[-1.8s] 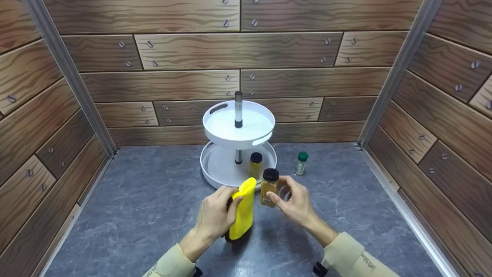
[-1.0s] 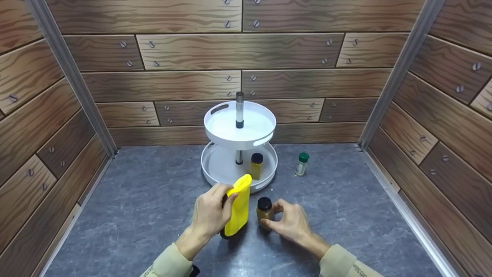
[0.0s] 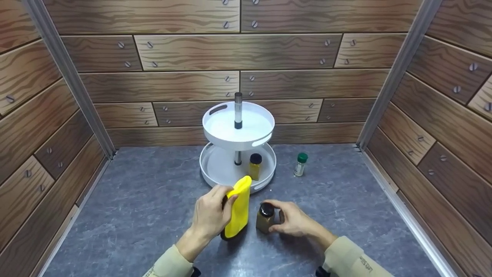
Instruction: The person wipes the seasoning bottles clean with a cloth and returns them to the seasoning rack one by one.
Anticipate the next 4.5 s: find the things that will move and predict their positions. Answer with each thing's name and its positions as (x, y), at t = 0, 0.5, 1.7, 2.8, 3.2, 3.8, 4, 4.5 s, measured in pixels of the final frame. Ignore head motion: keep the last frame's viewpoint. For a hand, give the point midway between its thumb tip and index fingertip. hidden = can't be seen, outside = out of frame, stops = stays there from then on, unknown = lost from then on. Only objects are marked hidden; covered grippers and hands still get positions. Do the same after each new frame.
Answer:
brown spice bottle with black cap: (265, 218) (264, 221) (259, 203) (259, 205) (261, 200) (259, 204) (258, 204) (261, 198)
yellow cloth with black edge: (238, 209) (238, 210) (246, 213) stops
left hand: (243, 196) (243, 196) (255, 198) (256, 199) (257, 204) (255, 200) (255, 199) (256, 205)
right hand: (272, 217) (271, 220) (263, 201) (263, 203) (265, 197) (263, 202) (262, 203) (265, 198)

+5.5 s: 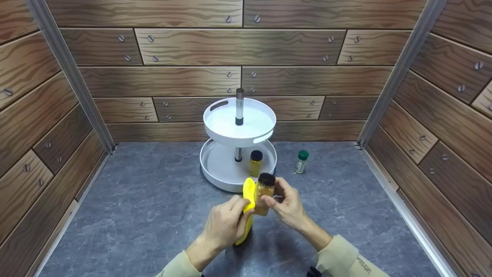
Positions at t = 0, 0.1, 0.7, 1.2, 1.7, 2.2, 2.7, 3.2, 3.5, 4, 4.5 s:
brown spice bottle with black cap: (264, 194) (267, 190) (276, 194) (276, 210) (275, 211) (275, 211) (277, 214) (274, 211) (269, 207) (261, 201) (263, 196)
yellow cloth with black edge: (248, 211) (247, 212) (238, 216) (238, 214) (238, 214) (239, 213) (240, 214) (243, 213) (247, 212) stops
left hand: (259, 208) (260, 212) (244, 203) (242, 200) (241, 200) (242, 199) (244, 200) (247, 199) (251, 199) (256, 196) (259, 202)
right hand: (269, 193) (272, 189) (282, 195) (284, 213) (281, 211) (279, 212) (281, 216) (277, 212) (272, 211) (264, 203) (268, 197)

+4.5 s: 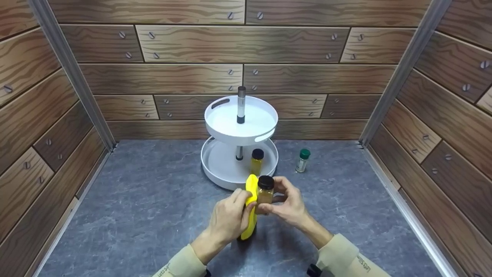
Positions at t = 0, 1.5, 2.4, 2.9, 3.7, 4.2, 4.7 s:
brown spice bottle with black cap: (264, 195) (267, 189) (265, 190) (270, 182) (279, 201) (284, 206) (284, 208)
yellow cloth with black edge: (251, 209) (252, 210) (249, 209) (246, 222) (233, 211) stops
left hand: (260, 201) (263, 205) (260, 202) (251, 203) (239, 196) stops
right hand: (269, 196) (273, 188) (270, 189) (275, 182) (286, 202) (290, 207) (289, 209)

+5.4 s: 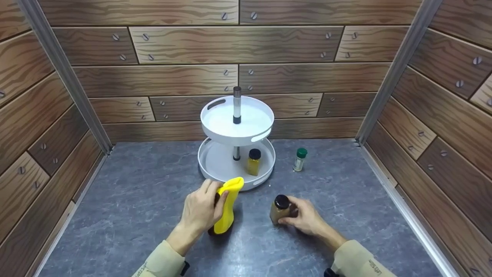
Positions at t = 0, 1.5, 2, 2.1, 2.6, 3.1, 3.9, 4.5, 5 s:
brown spice bottle with black cap: (279, 210) (261, 198) (262, 192) (265, 188) (263, 190) (260, 194) (264, 187) (261, 195) (268, 186)
yellow cloth with black edge: (227, 206) (244, 208) (248, 199) (249, 197) (249, 208) (250, 197) (251, 195) (251, 190) (253, 194)
left hand: (233, 192) (252, 192) (260, 198) (261, 200) (260, 198) (260, 191) (257, 200) (258, 197) (261, 209)
right hand: (285, 212) (266, 201) (266, 195) (267, 191) (267, 192) (265, 196) (268, 190) (266, 196) (272, 188)

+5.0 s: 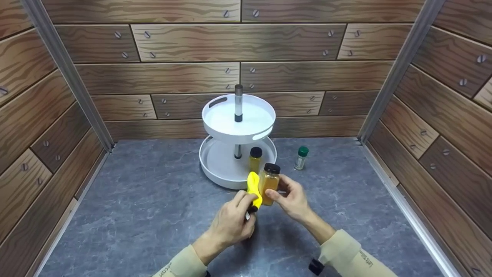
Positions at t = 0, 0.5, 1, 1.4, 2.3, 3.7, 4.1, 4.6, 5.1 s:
brown spice bottle with black cap: (269, 184) (264, 199) (269, 185) (271, 183) (272, 188) (267, 193) (264, 190) (259, 183) (249, 169)
yellow cloth with black edge: (254, 192) (255, 190) (253, 191) (251, 211) (229, 226) (198, 219) (193, 221) stops
left hand: (262, 207) (261, 198) (263, 209) (255, 206) (224, 198) (184, 206) (188, 196) (207, 183) (220, 178)
right hand: (274, 186) (268, 200) (273, 188) (276, 186) (278, 191) (272, 197) (270, 194) (265, 187) (256, 175)

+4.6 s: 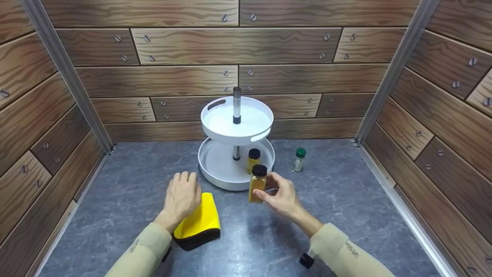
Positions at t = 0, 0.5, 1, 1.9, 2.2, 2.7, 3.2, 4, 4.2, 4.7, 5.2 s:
brown spice bottle with black cap: (258, 184) (247, 171) (241, 166) (243, 165) (245, 163) (245, 163) (243, 162) (240, 163) (243, 164) stops
left hand: (206, 184) (219, 179) (225, 179) (230, 181) (232, 182) (237, 185) (243, 183) (240, 184) (241, 184) (240, 185) (235, 186)
right hand: (264, 188) (254, 176) (249, 172) (250, 170) (251, 169) (252, 170) (252, 170) (249, 172) (251, 173) (253, 173) (272, 169)

